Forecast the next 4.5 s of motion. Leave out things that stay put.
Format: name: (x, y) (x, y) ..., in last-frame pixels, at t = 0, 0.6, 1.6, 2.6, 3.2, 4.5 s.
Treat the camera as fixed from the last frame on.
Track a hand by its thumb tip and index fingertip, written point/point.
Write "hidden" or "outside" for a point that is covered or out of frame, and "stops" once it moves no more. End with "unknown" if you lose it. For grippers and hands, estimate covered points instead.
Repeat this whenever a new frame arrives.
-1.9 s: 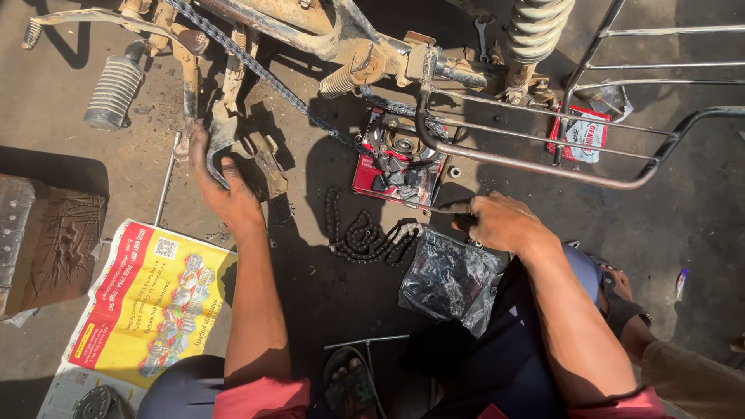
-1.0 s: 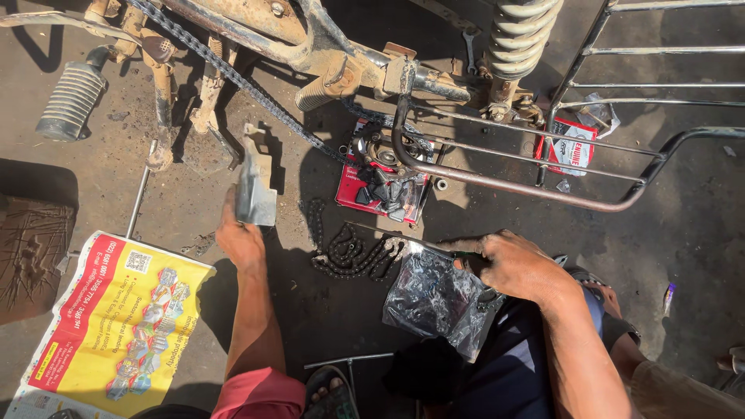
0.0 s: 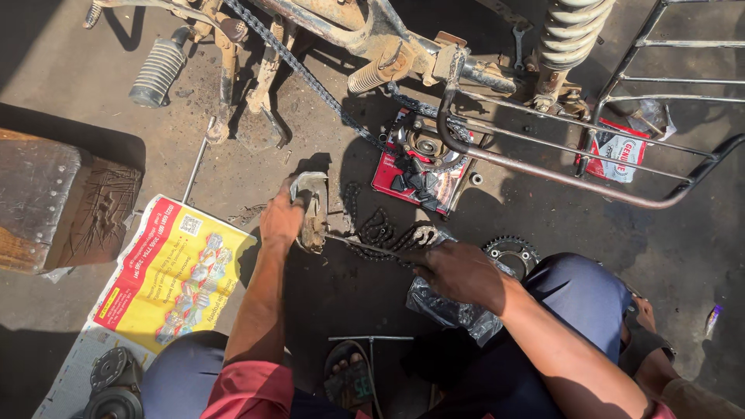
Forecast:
grey metal sprocket cover: (311, 209) (305, 208) (319, 178) (314, 188) (307, 193) (313, 187)
long screwdriver: (382, 251) (366, 237) (382, 206) (397, 191) (387, 203) (393, 199)
left hand: (301, 199)/(295, 174) (301, 201)/(287, 172) (315, 178)/(305, 146) (304, 181)/(303, 167) (299, 178)/(295, 177) (307, 172)/(298, 167)
right hand: (420, 274)/(403, 255) (396, 270)/(398, 262) (419, 242)/(415, 236) (436, 201)/(429, 197) (418, 213)/(425, 215) (435, 224)/(442, 212)

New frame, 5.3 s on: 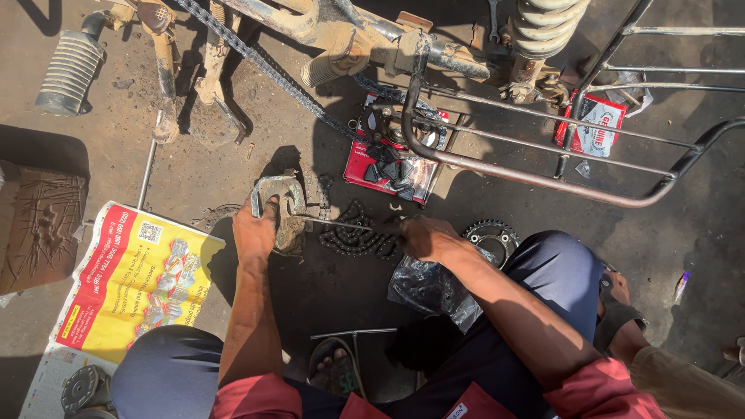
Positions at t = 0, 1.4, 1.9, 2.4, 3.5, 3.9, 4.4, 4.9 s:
grey metal sprocket cover: (283, 211) (281, 209) (271, 207) (269, 198) (269, 196) (266, 195) (276, 200) (290, 202)
long screwdriver: (355, 227) (357, 228) (351, 231) (348, 231) (332, 245) (327, 241) (341, 247) (341, 242)
left hand: (273, 196)/(267, 189) (272, 196)/(267, 196) (263, 190)/(258, 193) (258, 181)/(262, 177) (260, 179)/(257, 178) (254, 184)/(255, 185) (264, 187)/(260, 184) (281, 192)/(274, 187)
right hand: (400, 239)/(385, 229) (391, 244)/(377, 232) (392, 251)/(367, 234) (387, 254)/(364, 234) (365, 283)/(375, 283) (358, 279)/(363, 276) (373, 276)/(354, 246) (388, 278)/(360, 247)

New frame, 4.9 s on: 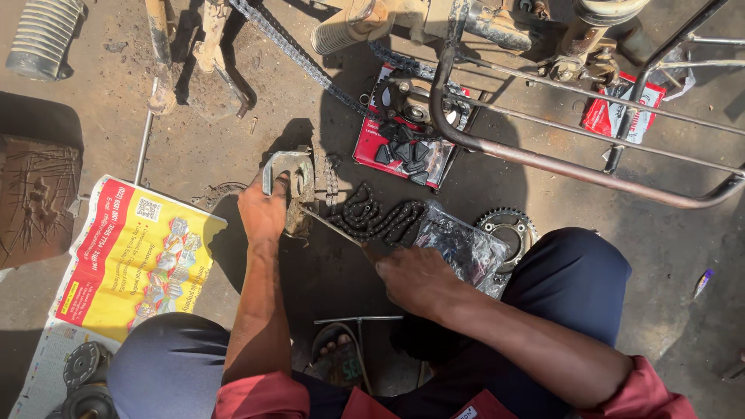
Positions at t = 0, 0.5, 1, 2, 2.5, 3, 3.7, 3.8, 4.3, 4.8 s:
grey metal sprocket cover: (292, 189) (296, 188) (287, 189) (254, 173) (258, 153) (271, 158) (300, 195) (297, 199) (274, 194) (269, 192)
long screwdriver: (347, 236) (360, 260) (362, 261) (373, 185) (385, 209) (386, 228) (398, 235) (384, 240) (347, 241) (338, 196)
left hand: (283, 177)/(275, 171) (286, 178)/(278, 167) (276, 173)/(271, 169) (236, 173)/(231, 172) (238, 151)/(242, 149) (251, 145)/(234, 136) (295, 167)/(269, 194) (296, 173)/(268, 203) (262, 191)/(262, 201) (255, 187)/(252, 199)
right hand: (397, 278)/(367, 242) (398, 292)/(379, 260) (405, 293)/(388, 262) (398, 221)/(406, 217) (431, 250)/(424, 225) (426, 259)/(409, 238) (450, 270)/(421, 238) (433, 272)/(409, 246) (390, 272)/(388, 265) (382, 244)/(371, 223)

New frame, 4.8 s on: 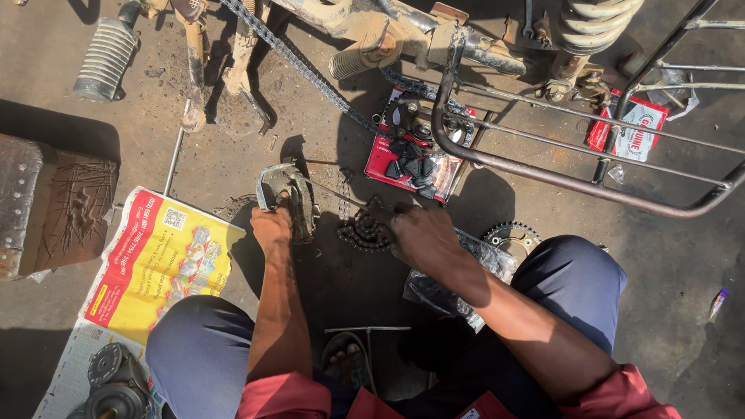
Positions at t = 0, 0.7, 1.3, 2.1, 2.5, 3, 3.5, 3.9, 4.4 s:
grey metal sprocket cover: (292, 200) (301, 196) (305, 200) (308, 200) (309, 200) (294, 203) (293, 204) (304, 203) (288, 205)
long screwdriver: (355, 203) (356, 206) (382, 202) (385, 206) (372, 216) (365, 214) (363, 211) (393, 212) (377, 211)
left hand: (280, 195)/(277, 206) (296, 190)/(287, 201) (306, 189)/(283, 198) (315, 194)/(295, 196) (312, 194)/(292, 199) (296, 191)/(282, 191) (297, 190)/(288, 179) (306, 189)/(293, 177) (293, 187)/(277, 174)
right hand: (395, 246)/(385, 227) (397, 250)/(385, 233) (426, 239)/(410, 220) (429, 233)/(424, 222) (415, 237)/(417, 230) (400, 233)/(399, 230) (398, 235)/(398, 232) (418, 231)/(416, 211) (410, 231)/(405, 212)

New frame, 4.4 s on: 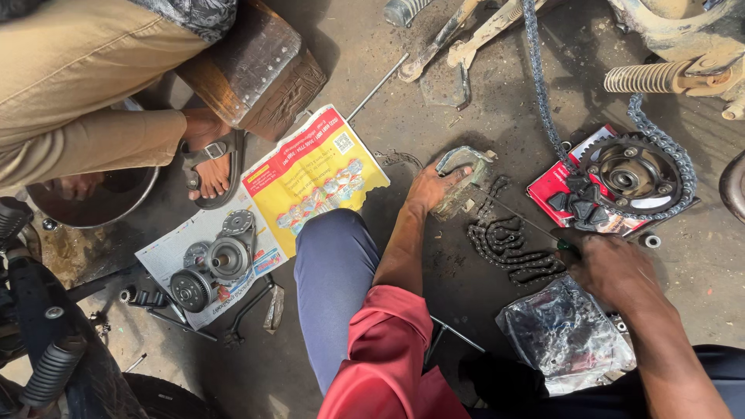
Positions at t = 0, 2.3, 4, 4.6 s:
grey metal sprocket cover: (461, 178) hidden hidden (468, 194)

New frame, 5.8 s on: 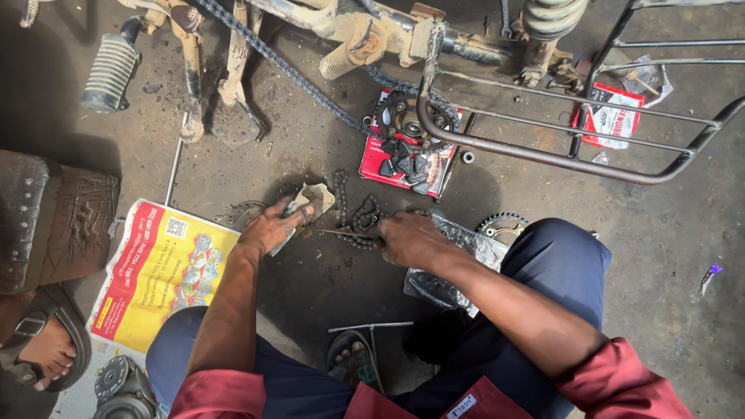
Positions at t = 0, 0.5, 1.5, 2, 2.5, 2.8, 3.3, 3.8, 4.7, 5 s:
long screwdriver: (359, 235) (359, 229) (365, 228) (354, 237) (350, 238) (364, 230) (351, 240) (349, 230) (345, 222) (342, 228)
left hand: (318, 213)/(305, 191) (315, 196)/(294, 187) (317, 197)/(293, 205) (310, 193)/(282, 196) (308, 196)/(281, 198) (310, 197)/(282, 199) (312, 200)/(285, 198) (308, 184)/(280, 187) (302, 184)/(279, 192) (302, 184)/(276, 193)
right hand: (381, 251)/(383, 238) (381, 250)/(386, 237) (379, 242)/(392, 230) (374, 245)/(383, 229) (368, 249)/(367, 238) (384, 241)/(390, 234) (372, 251)/(368, 239) (379, 247)/(363, 229) (382, 251)/(379, 239) (374, 244)/(372, 238)

